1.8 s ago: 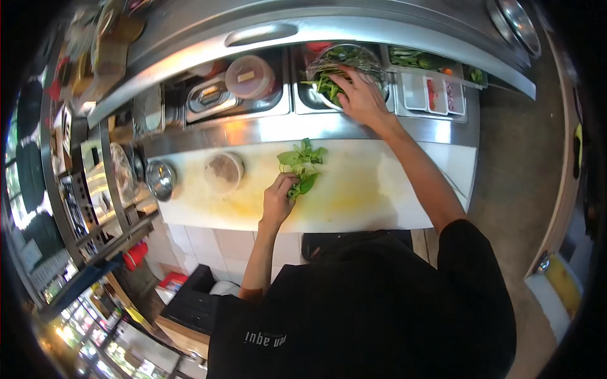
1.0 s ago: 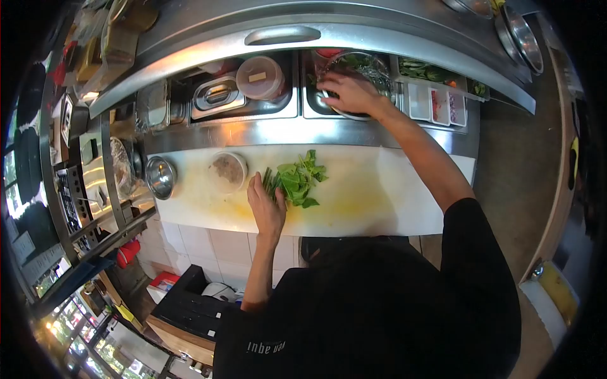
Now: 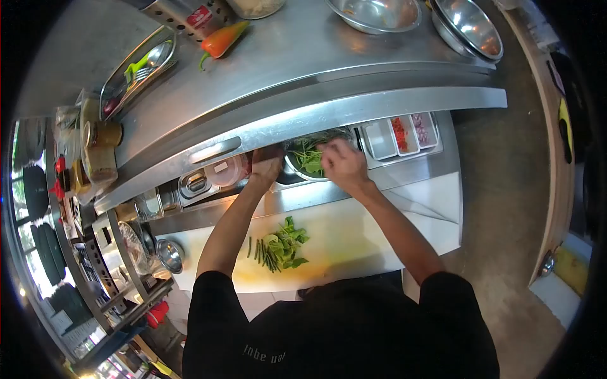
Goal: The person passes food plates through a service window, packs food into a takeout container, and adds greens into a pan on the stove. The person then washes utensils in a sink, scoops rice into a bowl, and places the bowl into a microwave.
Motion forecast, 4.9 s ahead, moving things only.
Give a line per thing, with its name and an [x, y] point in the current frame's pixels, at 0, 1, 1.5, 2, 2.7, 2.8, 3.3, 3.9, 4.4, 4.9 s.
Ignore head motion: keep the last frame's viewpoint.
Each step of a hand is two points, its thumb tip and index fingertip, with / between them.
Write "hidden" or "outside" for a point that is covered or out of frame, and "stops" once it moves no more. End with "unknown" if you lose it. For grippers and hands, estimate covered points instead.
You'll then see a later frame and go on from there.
clear plastic wrap sheet: [327, 138] [324, 123] [322, 133] [318, 133] [315, 135] [314, 134] [312, 149] [318, 142] stops
left hand: [278, 149]/[276, 137] [275, 167]/[276, 158] [314, 164]/[314, 156] [286, 157]/[284, 142] [279, 170]/[279, 168] [290, 174]/[291, 171] [265, 156]/[266, 150] [265, 181]/[265, 166] [261, 264]/[289, 237] [271, 264]/[255, 241]
right hand: [322, 161]/[320, 153] [348, 144]/[348, 140] [345, 152]/[348, 148] [350, 148]/[352, 144] [351, 150]/[354, 137] [349, 152]/[350, 141] [292, 197]/[288, 184] [412, 222]/[417, 205] [418, 224]/[420, 210] [289, 259]/[280, 248]

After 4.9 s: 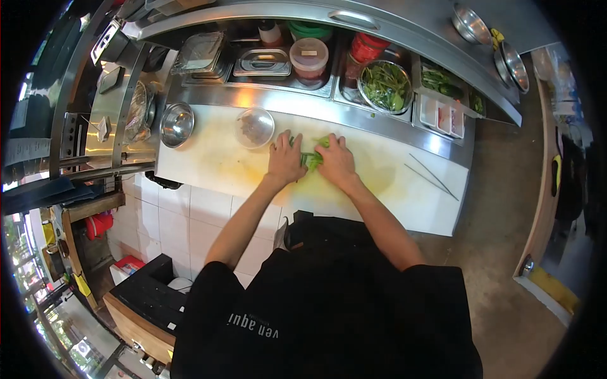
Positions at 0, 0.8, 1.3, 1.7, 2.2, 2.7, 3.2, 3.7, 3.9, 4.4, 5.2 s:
bunch of leafy greens: [318, 155] [401, 193] [425, 202] [387, 190] [177, 206] [106, 195] [51, 190] [57, 184] stops
bunch of green beans: [298, 152] [286, 149] [277, 154] [266, 187] [195, 278] [119, 247] [91, 235] [66, 226] [57, 213] [57, 191] [57, 191]
left hand: [300, 164]/[299, 132] [295, 155]/[274, 155] [286, 170]/[278, 162] [277, 198]/[272, 192] [193, 287]/[187, 282] [113, 251]/[112, 249] [84, 233]/[84, 232] [61, 223]/[62, 223] [53, 210]/[53, 210] [50, 194]/[52, 197] [63, 235]/[63, 241]
right hand: [319, 166]/[316, 151] [404, 188]/[408, 179] [431, 200]/[435, 193] [387, 192]/[389, 184] [160, 221]/[156, 215] [94, 204]/[93, 201] [48, 197]/[46, 196] [50, 186]/[50, 188] [45, 184]/[44, 184] [47, 156]/[46, 155] [50, 190]/[52, 190]

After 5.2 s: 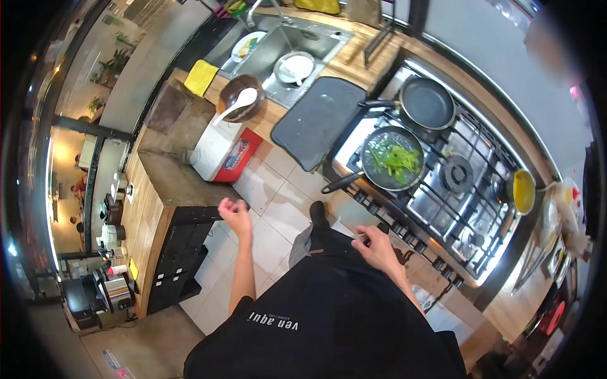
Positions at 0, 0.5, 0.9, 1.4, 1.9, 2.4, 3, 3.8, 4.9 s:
white rice paddle: [241, 101] [240, 102] [240, 101] [230, 79] outside [271, 9] hidden hidden hidden
white rice paddle: [297, 69] [297, 69] [297, 69] [297, 69] [297, 69] [297, 69] [297, 69] [280, 53] [274, 52]
left hand: [242, 201]/[226, 195] [238, 115]/[245, 115] [207, 125]/[197, 113] [211, 85]/[213, 83] outside [247, 34]/[258, 29] [231, 55]/[233, 54] [283, 24]/[285, 25] [279, 44]/[283, 45]
right hand: [355, 243]/[359, 230] [256, 161]/[262, 156] [237, 114]/[250, 114] [244, 108]/[260, 103] [240, 112]/[253, 108] [262, 8]/[272, 6] outside [274, 55]/[274, 60] [258, 48]/[258, 53]

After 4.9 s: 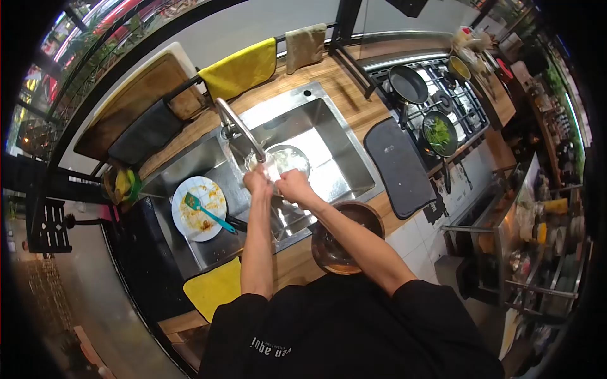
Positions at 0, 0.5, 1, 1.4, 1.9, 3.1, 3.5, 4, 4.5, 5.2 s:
brown wooden bowl: [347, 238] [347, 238] [347, 238] [347, 238] [347, 238] [358, 234] [487, 256] [511, 238] [518, 228] [518, 228]
white rice paddle: [272, 173] [294, 174] [383, 190] [385, 166] [360, 135] hidden hidden hidden hidden hidden
small steel bowl of fried pieces: hidden hidden hidden hidden hidden [516, 261] [516, 261] [516, 261] [518, 254] [537, 280]
left hand: [266, 160]/[265, 158] [266, 163]/[269, 161] [303, 192]/[310, 198] [238, 215]/[234, 205] [251, 137]/[248, 118] [330, 233]/[320, 220] [479, 246]/[478, 240] [510, 231]/[506, 234] [516, 216]/[515, 213] [522, 257]/[520, 257]
right hand: [279, 182]/[282, 187] [311, 185]/[320, 183] [376, 215]/[383, 214] [393, 193]/[390, 189] [384, 153]/[380, 148] [412, 239]/[404, 229] [495, 266]/[492, 260] [519, 267]/[515, 269] [516, 261]/[515, 263] [537, 279]/[535, 280]

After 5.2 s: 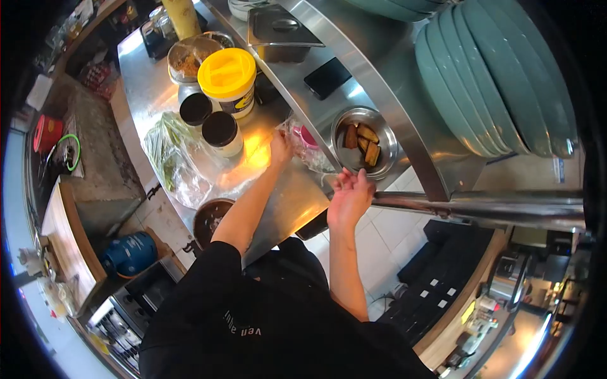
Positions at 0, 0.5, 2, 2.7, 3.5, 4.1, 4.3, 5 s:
large steel bowl of rice: [308, 145] [296, 167] [276, 189] stops
clear plastic wrap sheet: [305, 147] [298, 168] [288, 150] stops
pink measuring cup: [307, 136] [307, 136] [323, 195] [310, 195] [289, 195] [278, 197] [277, 199] [295, 199]
left hand: [286, 133]/[285, 134] [289, 201]/[288, 204] [242, 208]/[226, 195] [239, 191]/[225, 175] [241, 189]/[227, 171] unknown
right hand: [359, 174]/[360, 177] [317, 216]/[319, 213] [309, 214]/[315, 212] [293, 207]/[304, 211] [277, 205]/[288, 207] [268, 207]/[277, 207] [268, 199]/[278, 203] [292, 214]/[292, 210]

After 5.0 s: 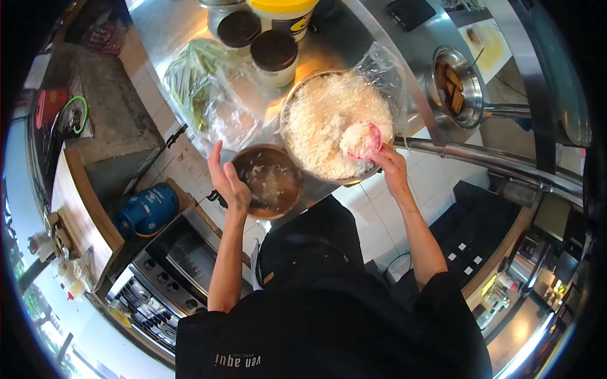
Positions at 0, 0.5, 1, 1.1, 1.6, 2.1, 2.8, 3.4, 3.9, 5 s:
brown wooden bowl: [267, 181] [260, 182] [260, 182] [260, 182] [260, 182] [260, 182] [260, 182] [261, 184] [260, 186] [253, 186]
pink measuring cup: [362, 140] [263, 185] [346, 131] [324, 137] [332, 146] [331, 125] [328, 135] [308, 153] [301, 158] [333, 136]
left hand: [229, 161]/[223, 143] [218, 189]/[212, 173] [278, 171]/[270, 153] [297, 159]/[285, 141] [312, 148]/[293, 131] [314, 149]/[294, 132] [314, 149]/[288, 134] [234, 209]/[218, 183] [226, 206]/[216, 190] [307, 145]/[282, 126]
right hand: [369, 158]/[366, 152] [276, 202]/[282, 203] [349, 151]/[358, 153] [340, 151]/[348, 152] [345, 156]/[350, 154] [344, 140]/[351, 140] [331, 149]/[335, 142] [317, 168]/[332, 166] [299, 182]/[307, 184] [336, 142]/[350, 142]

